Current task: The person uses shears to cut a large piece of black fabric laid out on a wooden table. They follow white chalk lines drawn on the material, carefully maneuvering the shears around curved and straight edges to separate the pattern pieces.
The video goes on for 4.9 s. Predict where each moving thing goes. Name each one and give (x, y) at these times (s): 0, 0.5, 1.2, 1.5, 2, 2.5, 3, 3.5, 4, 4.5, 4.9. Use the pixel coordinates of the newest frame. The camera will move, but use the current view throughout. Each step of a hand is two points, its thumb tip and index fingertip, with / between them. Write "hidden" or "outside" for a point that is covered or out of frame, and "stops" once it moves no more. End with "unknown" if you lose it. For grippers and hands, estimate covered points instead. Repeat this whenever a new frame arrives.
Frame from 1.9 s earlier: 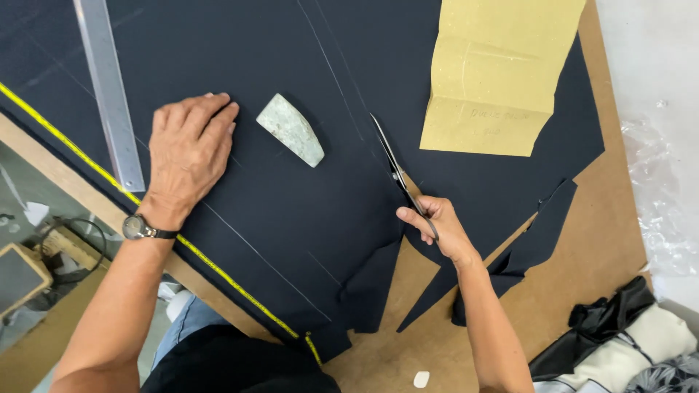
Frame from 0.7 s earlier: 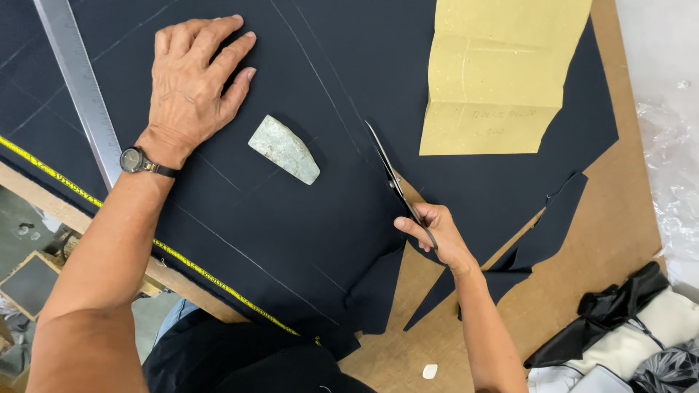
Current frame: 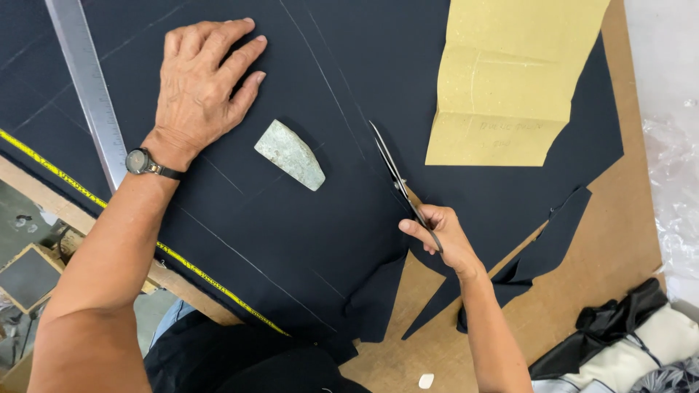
metal tailor's shears: (401, 187) (399, 179) (396, 171) (395, 168) (394, 167) (393, 167) (392, 163) (386, 151) (382, 141) (379, 134) (371, 116)
left hand: (263, 68)/(260, 40) (262, 67)/(260, 39) (260, 68)/(260, 42) (260, 67)/(259, 41) (260, 68)/(260, 42) (260, 67)/(259, 41) (267, 46)/(260, 6) (265, 46)/outside stops
right hand: (399, 221)/(433, 233) (395, 214)/(430, 227) (394, 206)/(426, 219) (394, 202)/(423, 216) (394, 201)/(425, 214) (393, 202)/(425, 214) (390, 199)/(422, 212) (383, 188)/(419, 201) (379, 177)/(415, 191) (376, 178)/(412, 187) (370, 155)/(407, 168)

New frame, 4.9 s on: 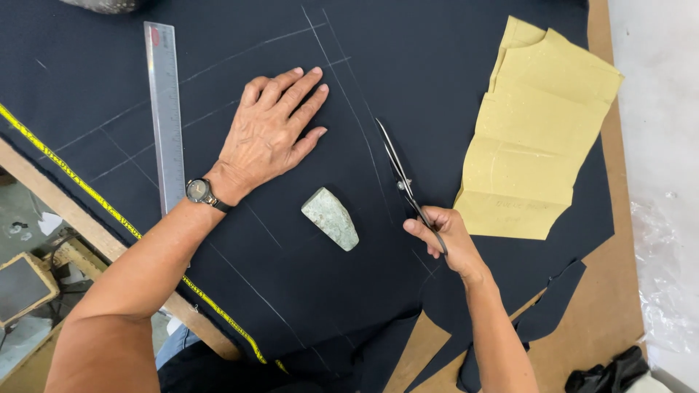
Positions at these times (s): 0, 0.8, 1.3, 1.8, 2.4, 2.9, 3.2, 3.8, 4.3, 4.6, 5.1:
metal tailor's shears: (406, 187) (399, 170) (398, 165) (392, 154) (384, 136) (381, 128) (376, 118) (372, 111) (368, 106) stops
right hand: (403, 221)/(434, 236) (395, 204)/(414, 221) (396, 199)/(416, 217) (387, 196)/(411, 210) (381, 174)/(403, 193) (378, 165)/(399, 186) (372, 158)/(395, 178) (369, 150)/(393, 170) (364, 148)/(390, 167) (362, 148)/(389, 166) (361, 154)/(391, 168)

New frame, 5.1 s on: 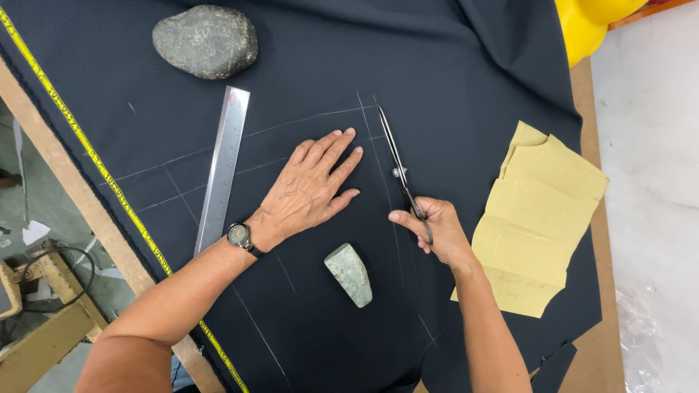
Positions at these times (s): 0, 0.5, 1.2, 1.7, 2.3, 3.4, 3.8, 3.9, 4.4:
metal tailor's shears: (401, 175) (414, 236) outside outside outside (289, 303) (259, 291) (232, 282) (116, 229)
long straight ruler: (223, 171) (223, 171) (212, 180) (198, 210) (212, 178) (290, 70) (373, 65) (367, 53) (299, 24)
left hand: (358, 191)/(361, 152) (355, 193)/(356, 153) (226, 219)/(221, 192) (209, 272)/(170, 247) (175, 258)/(161, 232) (199, 113)/(206, 103) (309, 69)/(333, 65) (347, 43)/(348, 46) (156, 118)/(179, 138)
right hand: (389, 214)/(415, 230) (403, 272)/(415, 291) outside outside outside (245, 319)/(241, 340) (212, 311)/(211, 353) (183, 303)/(178, 342) (68, 251)/(40, 269)

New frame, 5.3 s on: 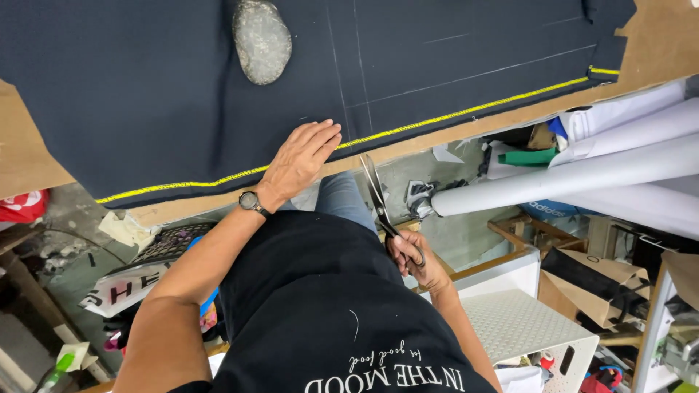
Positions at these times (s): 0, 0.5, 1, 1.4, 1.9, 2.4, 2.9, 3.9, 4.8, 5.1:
metal tailor's shears: (383, 213) (380, 212) (375, 210) (373, 210) (373, 210) (373, 211) (375, 214) (362, 194) stops
right hand: (392, 235)/(393, 254) (384, 236)/(386, 254) (378, 236)/(379, 253) (377, 237)/(378, 253) (377, 236)/(377, 252) (377, 237)/(378, 254) (381, 239)/(381, 256) (358, 221)/(368, 237) stops

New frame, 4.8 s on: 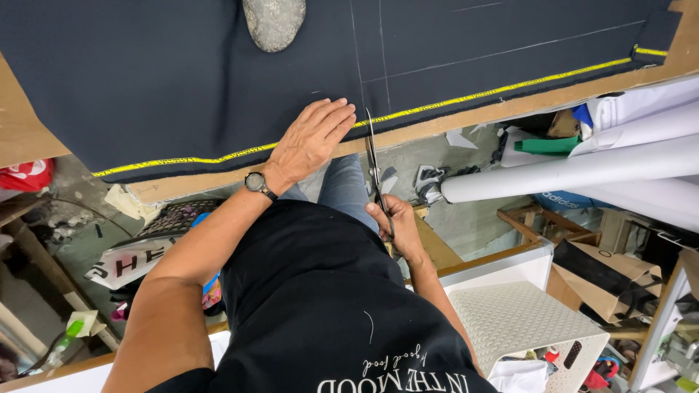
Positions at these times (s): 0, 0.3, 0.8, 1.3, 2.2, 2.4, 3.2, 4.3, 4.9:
metal tailor's shears: (375, 175) (375, 175) (375, 159) (373, 152) (371, 136) (372, 133) (369, 115) (366, 97) (365, 77)
left hand: (341, 127)/(357, 116) (343, 126)/(358, 115) (339, 82)/(351, 67) (334, 89)/(360, 72) (343, 87)/(355, 56) (342, 87)/(354, 56) (341, 87)/(353, 54) (339, 80)/(353, 48) (336, 78)/(351, 45)
right hand: (367, 203)/(378, 219) (366, 207)/(380, 220) (369, 188)/(385, 210) (365, 183)/(386, 203) (364, 165)/(376, 188) (364, 162)/(375, 185) (356, 145)/(372, 168) (352, 131)/(370, 154) (354, 110)/(366, 137)

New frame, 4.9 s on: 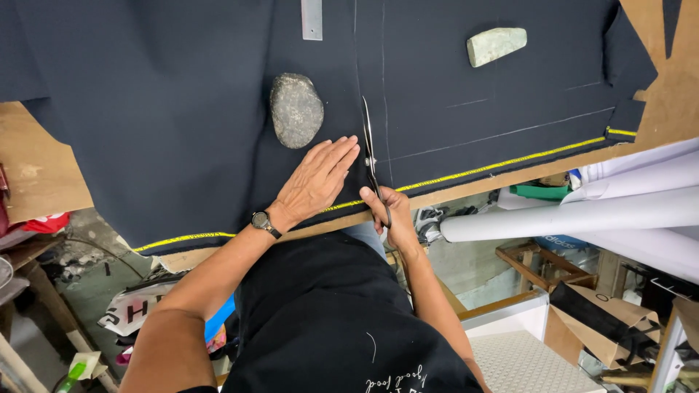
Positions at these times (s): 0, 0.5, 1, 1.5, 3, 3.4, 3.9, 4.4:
metal tailor's shears: (371, 163) (372, 164) (370, 147) (369, 137) (364, 100) (363, 99) (363, 78) (361, 75)
left hand: (348, 170)/(361, 146) (347, 168)/(361, 145) (346, 167)/(359, 146) (345, 166)/(359, 145) (344, 163)/(350, 157) stops
right hand: (362, 190)/(372, 213) (359, 192)/(374, 212) (363, 172)/(371, 195) (363, 162)/(372, 189) (356, 124)/(365, 157) (346, 132)/(359, 155) (353, 103)/(360, 137) (350, 102)/(359, 136)

